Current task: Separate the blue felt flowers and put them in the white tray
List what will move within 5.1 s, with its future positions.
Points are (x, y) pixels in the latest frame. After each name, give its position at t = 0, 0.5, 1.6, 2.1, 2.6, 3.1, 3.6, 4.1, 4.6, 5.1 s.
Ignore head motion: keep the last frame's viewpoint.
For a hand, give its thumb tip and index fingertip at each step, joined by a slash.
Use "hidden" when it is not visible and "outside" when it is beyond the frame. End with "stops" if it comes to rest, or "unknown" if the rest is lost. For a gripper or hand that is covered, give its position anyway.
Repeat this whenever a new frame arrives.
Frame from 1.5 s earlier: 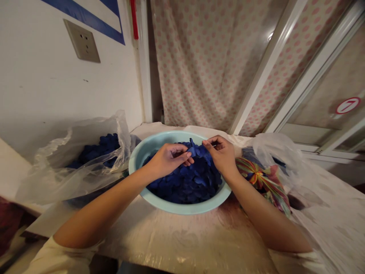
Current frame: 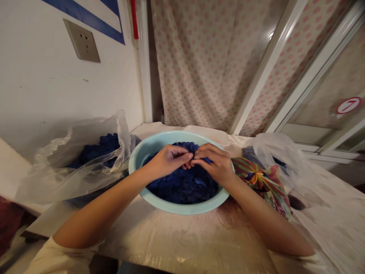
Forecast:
stack of blue felt flowers: (193, 156) (192, 149) (192, 152) (192, 155) (193, 153) (193, 151) (191, 152) (193, 156) (195, 148) (193, 153)
left hand: (194, 155)/(194, 165) (192, 152)/(193, 162) (192, 153)/(193, 163) (191, 153)/(193, 163) (194, 155)/(194, 163) (192, 152)/(190, 158) (191, 150)/(193, 159) (194, 156)/(193, 162) (190, 152)/(188, 158) (191, 153)/(191, 161)
right hand: (193, 160)/(194, 161) (208, 140)/(211, 139) (198, 149)/(197, 148) (195, 152)/(200, 154) (203, 145)/(208, 149) (196, 156)/(195, 149) (195, 158)/(191, 155) (193, 160)/(198, 164) (206, 140)/(211, 142) (194, 159)/(189, 153)

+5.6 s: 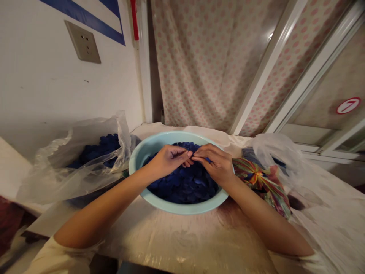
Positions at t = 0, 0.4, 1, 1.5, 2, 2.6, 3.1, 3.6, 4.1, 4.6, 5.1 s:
stack of blue felt flowers: (193, 156) (192, 152) (192, 148) (193, 155) (194, 156) (194, 155) (192, 149) (193, 158) (191, 149) (192, 153) (178, 137)
left hand: (193, 154)/(194, 163) (191, 153)/(192, 159) (188, 150)/(186, 155) (192, 154)/(190, 158) (192, 155)/(191, 163) (193, 153)/(193, 161) (190, 149)/(189, 155) (195, 158)/(192, 163) (191, 148)/(185, 154) (192, 150)/(186, 156) (176, 134)/(174, 142)
right hand: (195, 158)/(193, 159) (197, 151)/(200, 153) (212, 136)/(216, 141) (189, 162)/(195, 156) (188, 166)/(198, 160) (199, 157)/(197, 160) (200, 150)/(204, 156) (193, 160)/(201, 162) (204, 145)/(208, 146) (200, 151)/(203, 157) (206, 143)/(208, 151)

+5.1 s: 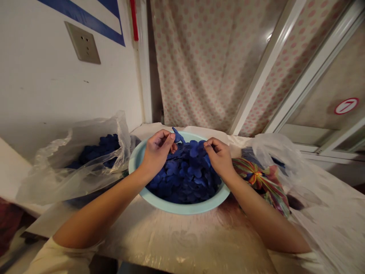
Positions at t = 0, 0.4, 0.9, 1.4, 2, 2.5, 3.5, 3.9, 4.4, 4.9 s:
stack of blue felt flowers: (178, 137) (196, 155) (196, 154) (188, 147) (192, 155) (190, 156) (194, 149) (186, 143) (189, 148) (191, 150)
left hand: (175, 134)/(174, 142) (196, 156)/(192, 164) (193, 152)/(186, 159) (187, 145)/(185, 151) (193, 152)/(184, 157) (195, 156)/(186, 161) (193, 153)/(190, 156) (189, 147)/(181, 150) (193, 153)/(190, 156) (193, 153)/(191, 156)
right hand: (205, 143)/(208, 151) (208, 141)/(208, 148) (216, 136)/(217, 140) (208, 138)/(210, 140) (188, 165)/(192, 156) (192, 160)/(193, 159) (205, 145)/(206, 147) (211, 140)/(215, 137) (194, 158)/(189, 150) (198, 154)/(188, 152)

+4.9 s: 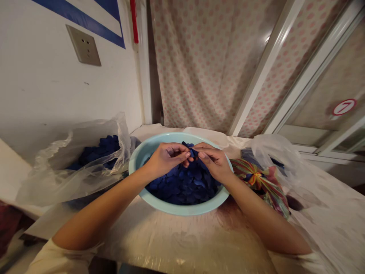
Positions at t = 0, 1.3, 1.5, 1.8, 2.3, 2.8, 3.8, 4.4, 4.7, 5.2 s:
right hand: (198, 155)/(188, 153) (198, 155)/(189, 156) (197, 154)/(191, 153) (195, 156)/(193, 156) (202, 143)/(206, 149) (194, 155)/(195, 156) (192, 161)/(188, 148) (192, 160)/(192, 156) (193, 162)/(192, 156) (192, 165)/(191, 158)

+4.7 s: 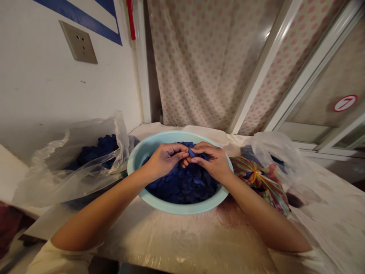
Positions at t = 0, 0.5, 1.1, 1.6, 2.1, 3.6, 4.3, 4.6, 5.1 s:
right hand: (192, 160)/(191, 155) (191, 164)/(190, 157) (206, 139)/(207, 146) (199, 151)/(192, 148) (193, 160)/(189, 154) (193, 156)/(198, 163) (204, 141)/(204, 135) (195, 156)/(186, 151) (195, 155)/(186, 154)

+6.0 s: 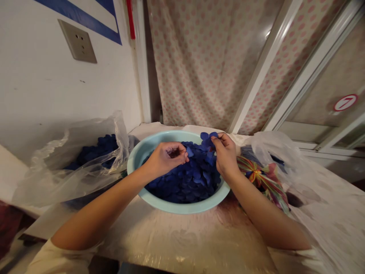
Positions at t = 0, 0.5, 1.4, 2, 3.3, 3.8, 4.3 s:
heap of loose blue felt flowers: (181, 180) (181, 180) (181, 180) (181, 180) (181, 180) (184, 171) (182, 169)
left hand: (189, 156)/(185, 158) (189, 152)/(187, 157) (189, 157)/(184, 159) (190, 151)/(188, 157) (187, 146)/(184, 152) (177, 188)/(182, 161) (164, 169)/(176, 161)
right hand: (212, 137)/(214, 141) (195, 153)/(189, 149) (208, 138)/(205, 143) (193, 159)/(184, 150) (216, 132)/(217, 140) (199, 185)/(190, 165) (200, 156)/(183, 148)

